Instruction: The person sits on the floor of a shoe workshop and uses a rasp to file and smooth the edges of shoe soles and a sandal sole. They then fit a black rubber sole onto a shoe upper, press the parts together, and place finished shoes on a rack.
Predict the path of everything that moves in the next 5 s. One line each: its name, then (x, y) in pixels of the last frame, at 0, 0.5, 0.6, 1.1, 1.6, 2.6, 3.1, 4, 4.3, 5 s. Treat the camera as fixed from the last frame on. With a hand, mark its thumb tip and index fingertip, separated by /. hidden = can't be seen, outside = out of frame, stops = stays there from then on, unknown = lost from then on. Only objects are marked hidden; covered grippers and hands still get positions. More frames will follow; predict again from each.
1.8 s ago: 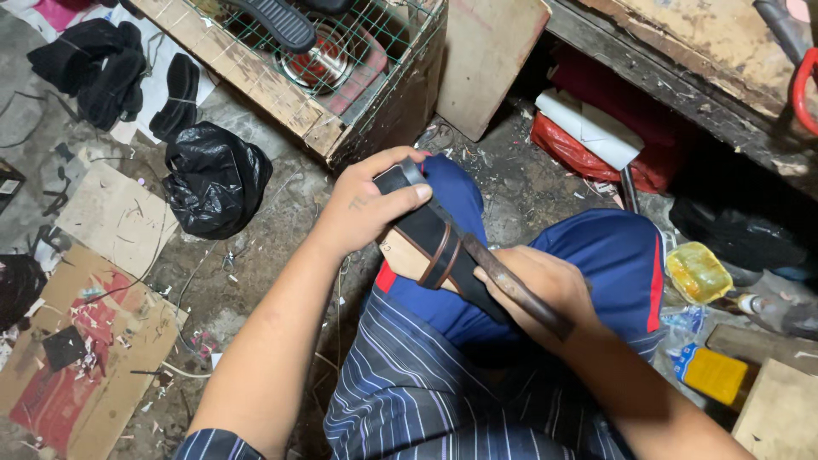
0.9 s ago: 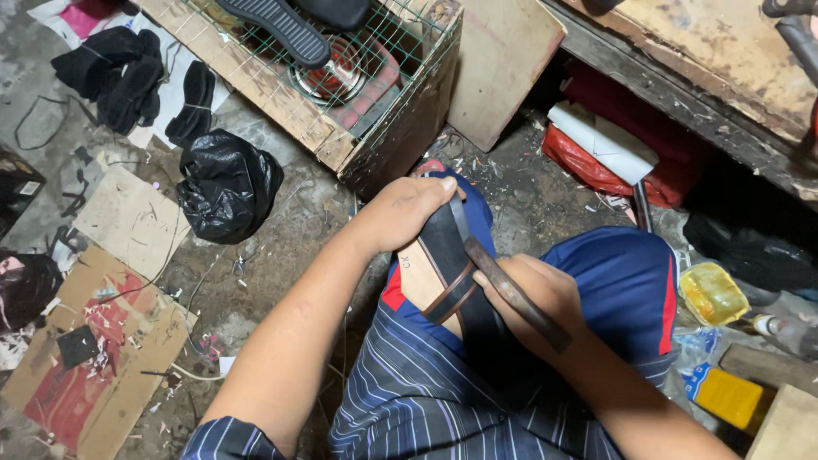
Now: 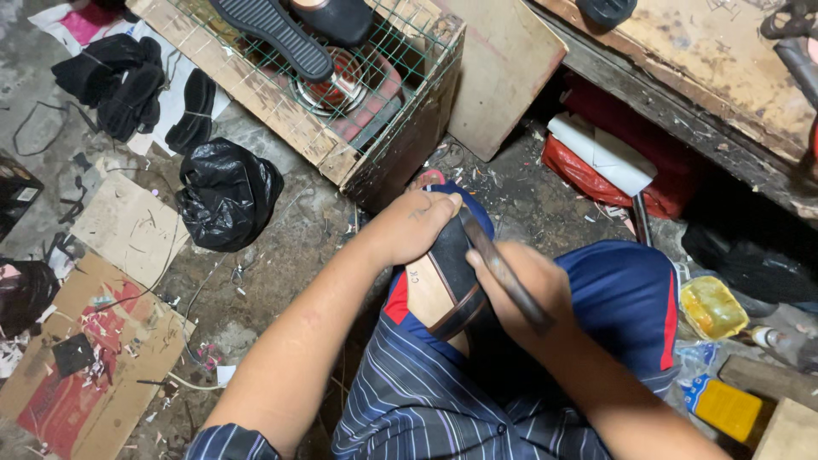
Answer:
black strap shoe with rubber sole: (454, 281) (459, 286) (461, 292) (482, 314) (459, 293) (462, 288) (462, 311) (494, 316) (496, 304) (495, 312)
cobbler's hammer with wooden handle: (505, 272) (526, 268) (528, 276) (617, 245) (576, 277) (568, 245) (637, 292) (662, 401) (656, 389) (597, 285)
left hand: (455, 201)/(456, 224) (461, 202)/(476, 226) (469, 208)/(483, 231) (500, 237)/(510, 226) (501, 210)/(480, 228) (498, 208)/(486, 225) (482, 303)/(498, 230) (510, 336)/(536, 274) (516, 328)/(527, 257) (517, 331)/(499, 262)
right hand: (473, 270)/(482, 269) (489, 273)/(497, 237) (489, 282)/(498, 248) (550, 234)/(565, 223) (524, 281)/(520, 249) (517, 257)/(510, 232) (555, 304)/(545, 254) (561, 367)/(564, 321) (556, 353)/(580, 325) (547, 273)/(561, 268)

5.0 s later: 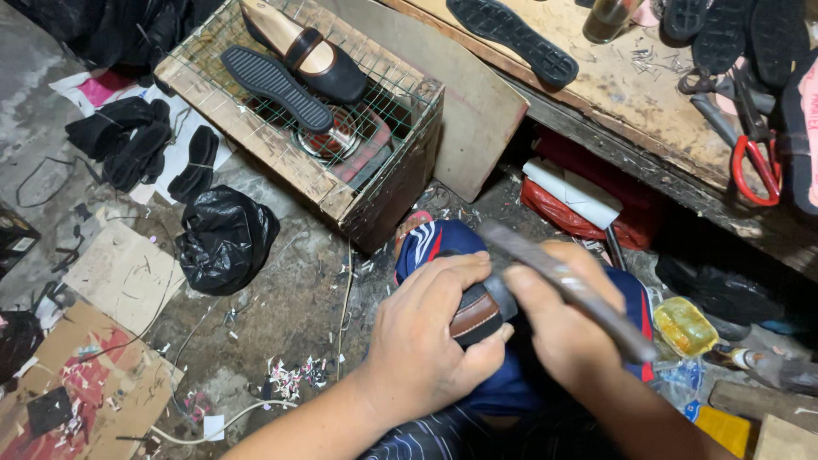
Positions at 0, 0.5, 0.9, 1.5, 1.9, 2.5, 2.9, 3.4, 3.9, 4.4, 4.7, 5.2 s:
black strap shoe with rubber sole: (479, 309) (464, 301) (480, 315) (474, 314) (475, 299) (473, 279) (469, 274) (468, 274) (471, 280) (456, 323) (495, 269) (507, 273)
cobbler's hammer with wooden handle: (565, 287) (586, 364) (601, 351) (620, 328) (629, 350) (626, 336) (603, 341) (540, 285) (556, 289) (562, 357) (616, 403) (600, 381)
left hand: (500, 327)/(479, 264) (491, 315)/(484, 255) (497, 326)/(500, 262) (486, 337)/(501, 269) (487, 325)/(514, 268) (483, 304)/(513, 246) (492, 298)/(508, 236) (494, 317)/(478, 224) (490, 327)/(474, 231) (401, 289)/(449, 279) (472, 248)/(505, 245) (490, 251)/(515, 252)
right hand: (523, 281)/(534, 275) (523, 344)/(550, 338) (529, 337)/(552, 333) (542, 335)/(567, 338) (548, 353)/(577, 341) (538, 330)/(574, 325) (529, 319)/(555, 313) (500, 276)/(502, 250) (508, 287)/(508, 264) (519, 361)/(513, 332) (560, 384)/(578, 379) (560, 365)/(581, 373)

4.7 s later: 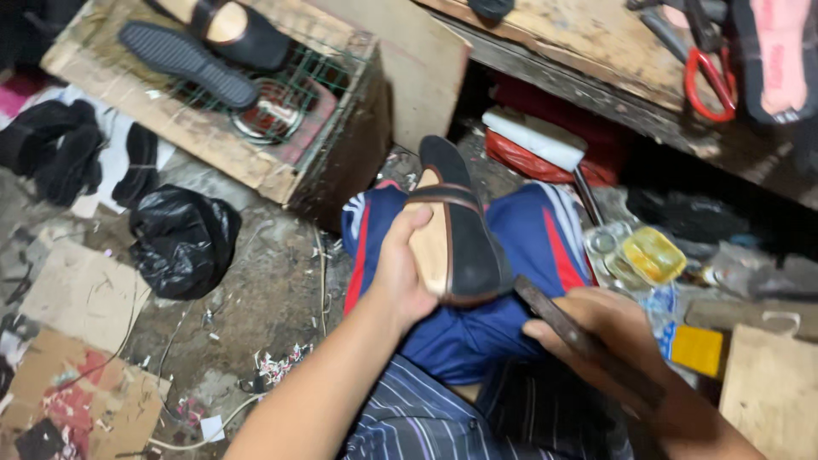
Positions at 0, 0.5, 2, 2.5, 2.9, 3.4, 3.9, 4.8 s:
black strap shoe with rubber sole: (454, 230) (472, 232) (409, 239) (399, 271) (398, 273) (396, 275) (399, 278) (424, 288)
cobbler's hammer with wooden handle: (588, 345) (571, 326) (560, 317) (457, 290) (475, 324) (500, 317) (497, 301) (528, 277)
left hand: (426, 212)/(462, 203) (450, 212)/(478, 208) (384, 256)/(428, 229) (375, 190)/(370, 161) (374, 190)/(352, 178) (371, 195)/(348, 183) (372, 198)/(351, 182) (387, 185)/(413, 207)
right hand: (532, 335)/(551, 327) (531, 317)/(552, 321) (505, 333)/(513, 302) (444, 308)/(447, 286) (468, 332)/(469, 314) (463, 317)/(479, 318) (458, 302)/(481, 309) (479, 282)/(487, 284)

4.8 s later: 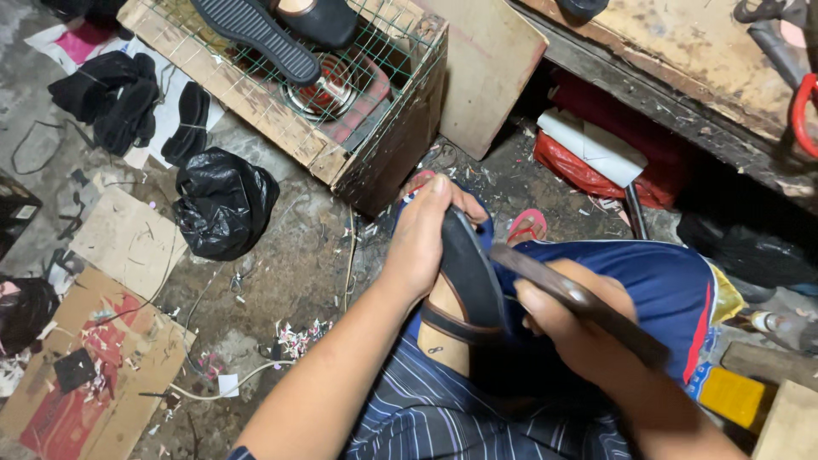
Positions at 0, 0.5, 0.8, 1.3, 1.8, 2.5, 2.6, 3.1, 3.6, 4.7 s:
black strap shoe with rubber sole: (464, 294) (489, 316) (502, 313) (496, 283) (570, 272) (534, 244) (535, 244) (532, 241) (491, 213) outside
cobbler's hammer with wooden handle: (578, 300) (588, 336) (643, 357) (747, 335) (733, 279) (662, 287) (654, 288) (620, 291) (723, 102) (782, 8)
left hand: (442, 182)/(463, 208) (477, 208)/(501, 241) (482, 215)/(517, 261) (496, 205)/(518, 251) (555, 330)/(571, 212) (506, 242)/(521, 206) (508, 242)/(523, 208) (514, 241)/(527, 209) (515, 262)/(516, 196) (576, 220)/(573, 156)
right hand: (524, 297)/(530, 300) (531, 315)/(565, 333) (568, 340)/(575, 318) (616, 326)/(622, 287) (629, 306)/(658, 281) (729, 385)/(718, 383) (676, 357)/(678, 360) (599, 335)/(609, 336) (701, 162)/(754, 119) outside

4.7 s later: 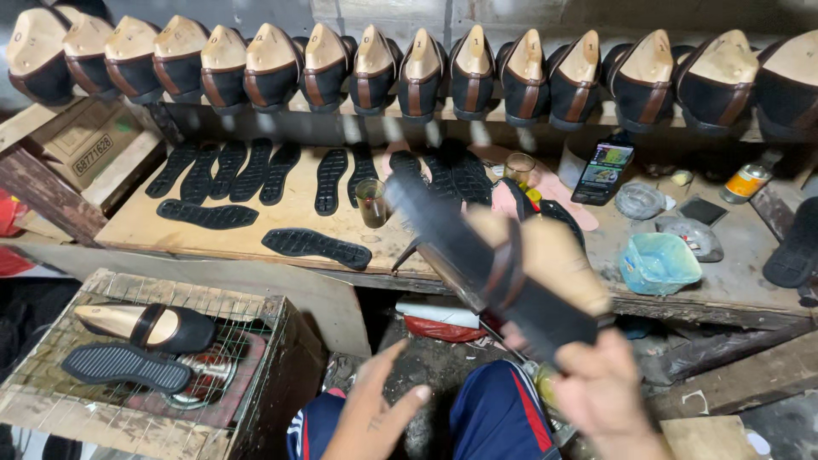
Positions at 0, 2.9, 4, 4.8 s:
left hand: (414, 396)/(396, 349) (375, 428)/(363, 396) (359, 420)/(354, 402) (351, 417)/(346, 401)
right hand: (558, 352)/(537, 296) (427, 172)/(433, 146) unknown

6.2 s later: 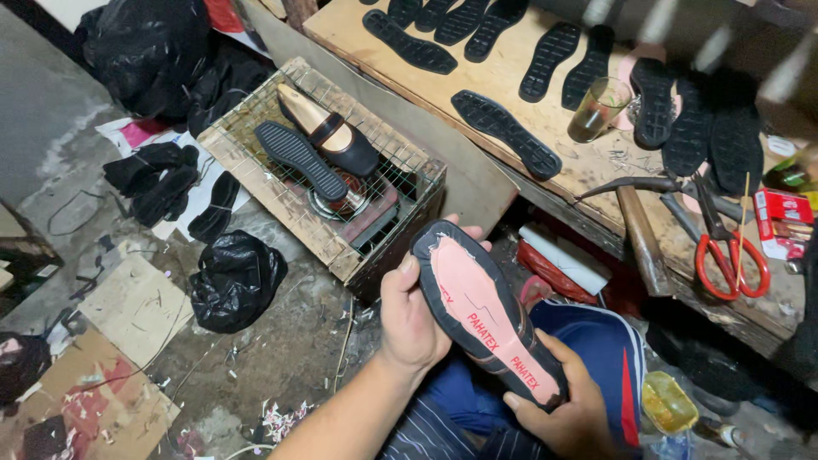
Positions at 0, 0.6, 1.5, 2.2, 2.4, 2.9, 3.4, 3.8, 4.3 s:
black shoe with pink PAHATEX bottom: (488, 313) (481, 317) (467, 205) (330, 125) (334, 125) (332, 133) stops
black strap shoe on wooden last: (329, 130) (329, 130) (318, 129) (262, 299) (259, 308) (257, 295) (288, 269) stops
left hand: (412, 254)/(458, 217) (402, 250)/(437, 228) (301, 118)/(299, 121) (233, 301)/(259, 274) (227, 315)/(262, 288) (268, 298)/(264, 291) (327, 259)/(296, 239) (299, 224)/(313, 217) (323, 228)/(310, 223)
right hand: (509, 398)/(538, 333) (572, 339)/(503, 335) (490, 246)/(485, 224) (350, 147)/(351, 120) (351, 152)/(354, 124) (350, 162)/(364, 125) (393, 313)/(393, 298) (404, 303)/(404, 294) (404, 301)/(403, 292)

